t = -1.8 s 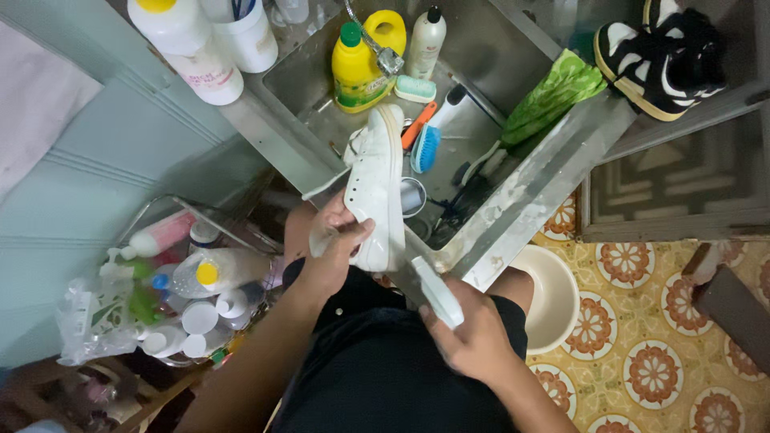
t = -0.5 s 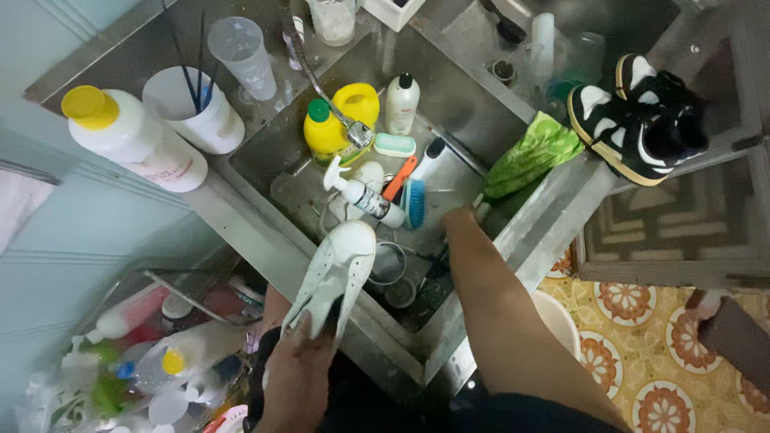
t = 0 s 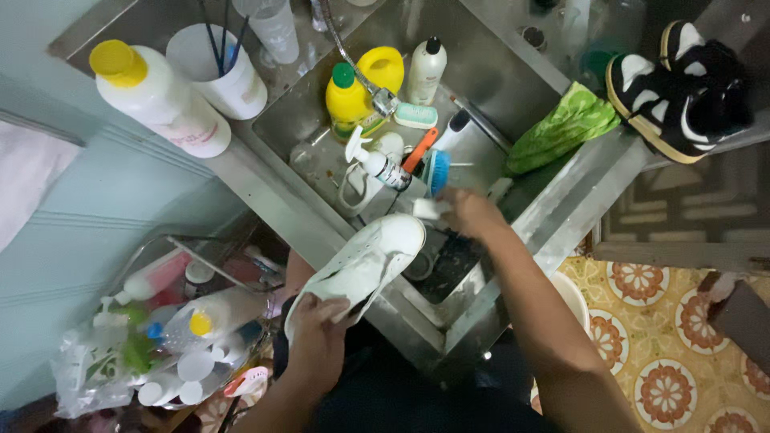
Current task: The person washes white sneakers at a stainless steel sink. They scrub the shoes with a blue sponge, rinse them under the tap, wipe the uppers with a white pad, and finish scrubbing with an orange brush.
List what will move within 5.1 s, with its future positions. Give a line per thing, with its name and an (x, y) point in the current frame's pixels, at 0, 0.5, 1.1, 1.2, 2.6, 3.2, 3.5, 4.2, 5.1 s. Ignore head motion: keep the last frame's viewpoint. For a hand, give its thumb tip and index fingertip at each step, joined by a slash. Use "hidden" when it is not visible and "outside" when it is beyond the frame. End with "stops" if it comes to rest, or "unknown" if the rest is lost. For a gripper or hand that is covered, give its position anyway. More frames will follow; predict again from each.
white sneaker: (359, 271) (365, 264) (403, 310) (401, 312) (400, 311) (401, 305) (402, 308) (399, 304) (405, 305)
white long-handled brush: (433, 209) (442, 247) (457, 312) (466, 308) (471, 302) (465, 298) (455, 302) (449, 305) (458, 309)
left hand: (347, 314)/(345, 302) (354, 276)/(370, 251) (398, 329)/(423, 297) (401, 340)/(429, 302) (385, 333)/(426, 298) (382, 328)/(422, 295) (385, 329)/(423, 298) (400, 343)/(427, 305) (401, 311)/(429, 291)
right hand: (443, 220)/(440, 201) (385, 241)/(391, 226) (460, 325)/(467, 296) (463, 321)/(467, 293) (461, 319)/(459, 300) (452, 320)/(448, 308) (447, 323)/(445, 311) (447, 324)/(438, 312) (454, 330)/(451, 308)

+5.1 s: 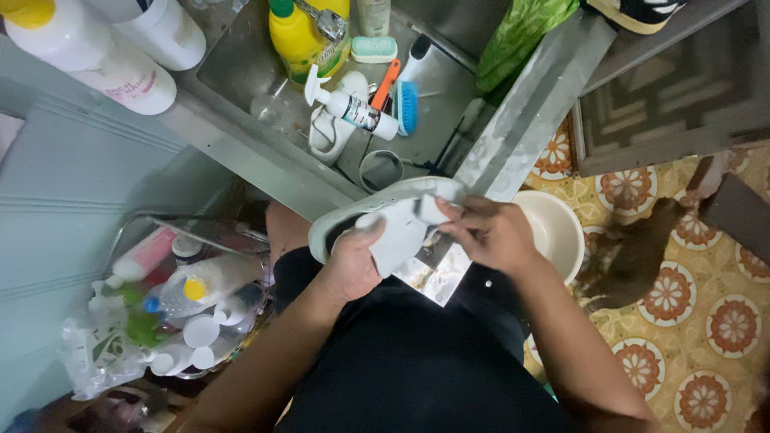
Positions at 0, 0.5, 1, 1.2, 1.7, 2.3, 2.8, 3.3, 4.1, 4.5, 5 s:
white long-handled brush: (434, 212) (408, 250) (405, 230) (428, 217) (416, 237) (425, 232) (452, 210) (446, 226) (467, 206) (457, 220) (476, 207)
left hand: (381, 229)/(407, 207) (366, 204)/(408, 201) (366, 204)/(410, 201) (356, 205)/(399, 200) (356, 202)/(400, 200) (358, 202)/(403, 202) (412, 221)/(414, 209) (406, 222)/(419, 211) (405, 218)/(419, 209) (401, 231)/(416, 221) (421, 249)/(430, 235)
right hand: (438, 240)/(431, 219) (425, 262)/(415, 244) (419, 254)/(408, 236) (443, 245)/(422, 230) (452, 240)/(438, 235) (453, 238)/(442, 234) (459, 227)/(455, 195) (454, 240)/(451, 214) (455, 232)/(457, 209) (460, 233)/(464, 219) (467, 223)/(463, 216)

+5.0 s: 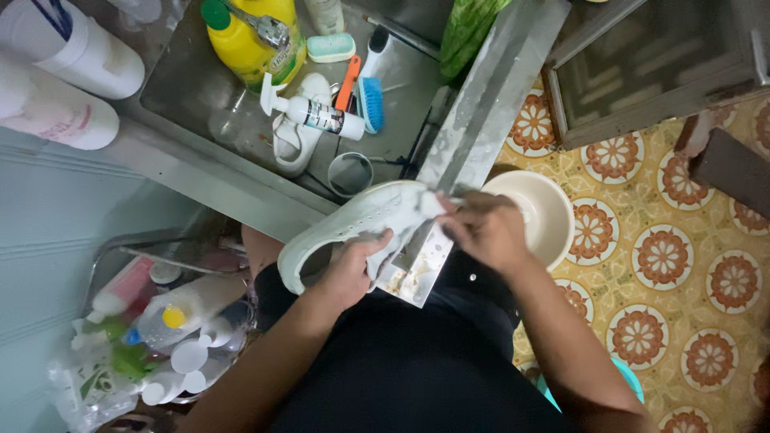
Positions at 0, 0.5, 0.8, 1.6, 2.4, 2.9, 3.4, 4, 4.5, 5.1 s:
white sneaker: (359, 231) (355, 227) (354, 226) (355, 224) (352, 222) (352, 228) (344, 229) (270, 224) (270, 235) (277, 230)
white sponge pad: (440, 103) (440, 103) (440, 103) (440, 103) (440, 103) (440, 103) (440, 103) (440, 103) (440, 103) (437, 87)
white long-handled brush: (438, 204) (412, 227) (410, 226) (421, 225) (436, 192) (439, 190) (420, 192) (384, 126) (384, 115) (384, 115)
left hand: (392, 250)/(401, 235) (384, 222)/(393, 215) (381, 219)/(394, 211) (379, 215)/(395, 210) (375, 216)/(390, 210) (383, 236)/(392, 223) (380, 233)/(385, 216) (269, 258)/(272, 246) (283, 284)/(288, 261) (292, 248)/(291, 229)
right hand: (430, 222)/(427, 214) (421, 233)/(422, 219) (423, 230)/(427, 218) (435, 233)/(432, 215) (428, 213)/(433, 197) (425, 211)/(427, 192) (418, 207)/(418, 192) (390, 127)/(390, 120) (352, 188)/(342, 182) (409, 111)/(417, 99)

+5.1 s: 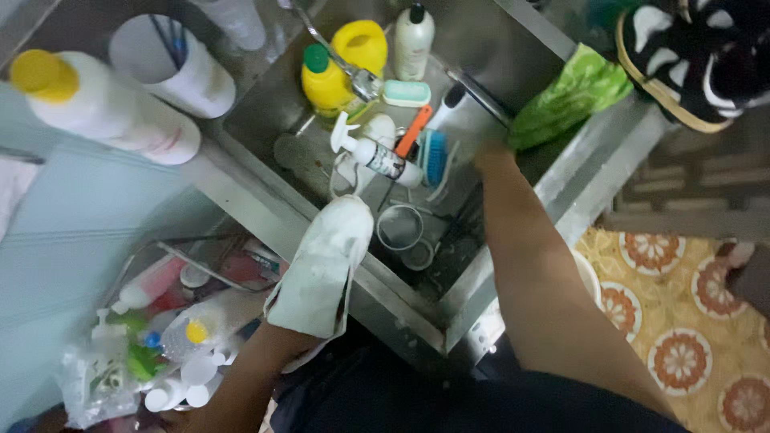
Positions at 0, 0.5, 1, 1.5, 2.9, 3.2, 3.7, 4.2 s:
white sneaker: (322, 272) (325, 266) (379, 289) (384, 283) (401, 313) stops
white sponge pad: (505, 157) (507, 143) (464, 246) (469, 216) (487, 274) (472, 282) stops
left hand: (333, 294)/(336, 272) (338, 272)/(340, 251) (398, 293)/(405, 274) (407, 284)/(412, 264) (443, 309)/(455, 283) (445, 307)/(455, 286) stops
right hand: (472, 174)/(482, 162) (476, 179)/(481, 149) (483, 225)/(451, 228) (472, 204)/(458, 214) (484, 288)/(474, 278) (471, 294)/(460, 283) (474, 294)/(465, 285) (476, 295)/(466, 287)

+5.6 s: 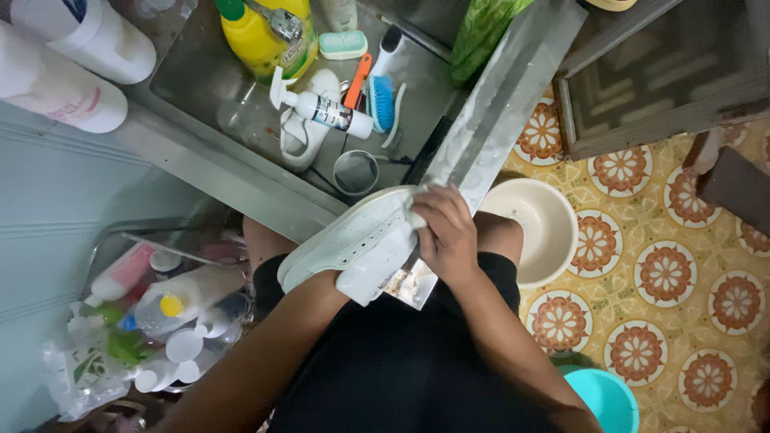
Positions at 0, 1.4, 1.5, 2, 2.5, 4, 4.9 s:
white sponge pad: (417, 213) (428, 220) (412, 231) (435, 221) (402, 254) (420, 238) (427, 212)
left hand: (402, 239)/(407, 214) (374, 239)/(400, 236) (376, 240)/(404, 242) (393, 255)/(406, 251) (403, 264)/(407, 252) (361, 241)/(393, 228) (363, 246)/(396, 235)
right hand: (423, 225)/(413, 208) (422, 235)/(413, 222) (419, 239)/(407, 225) (422, 236)/(415, 222) (408, 257)/(396, 238) (435, 237)/(416, 230) (429, 225)/(416, 213)

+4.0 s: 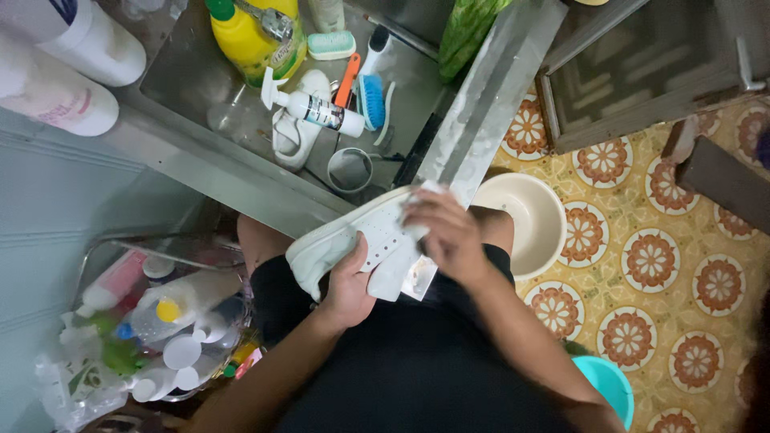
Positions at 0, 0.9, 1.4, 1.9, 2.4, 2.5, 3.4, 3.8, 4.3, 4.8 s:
white sneaker: (361, 241) (361, 241) (360, 243) (357, 242) (352, 234) (351, 234) (364, 223) (384, 214) (414, 203) (412, 205)
white sponge pad: (416, 227) (422, 202) (416, 202) (412, 201) (413, 215) (411, 200) (445, 200) (439, 209) (466, 210) (449, 241)
left hand: (358, 233)/(390, 220) (361, 239)/(393, 228) (363, 239)/(393, 229) (359, 235)/(388, 223) (345, 224)/(378, 214) (344, 221)/(377, 212) (372, 204)/(377, 205) (393, 188)/(399, 209) (436, 204)/(431, 221) (437, 206)/(430, 230)
right hand: (431, 226)/(412, 220) (425, 214)/(412, 203) (422, 214)/(408, 204) (423, 212)/(405, 203) (418, 217)/(403, 215) (418, 212)/(403, 203) (439, 208)/(436, 194) (434, 214)/(434, 204) (458, 215)/(458, 208) (451, 238)/(451, 231)

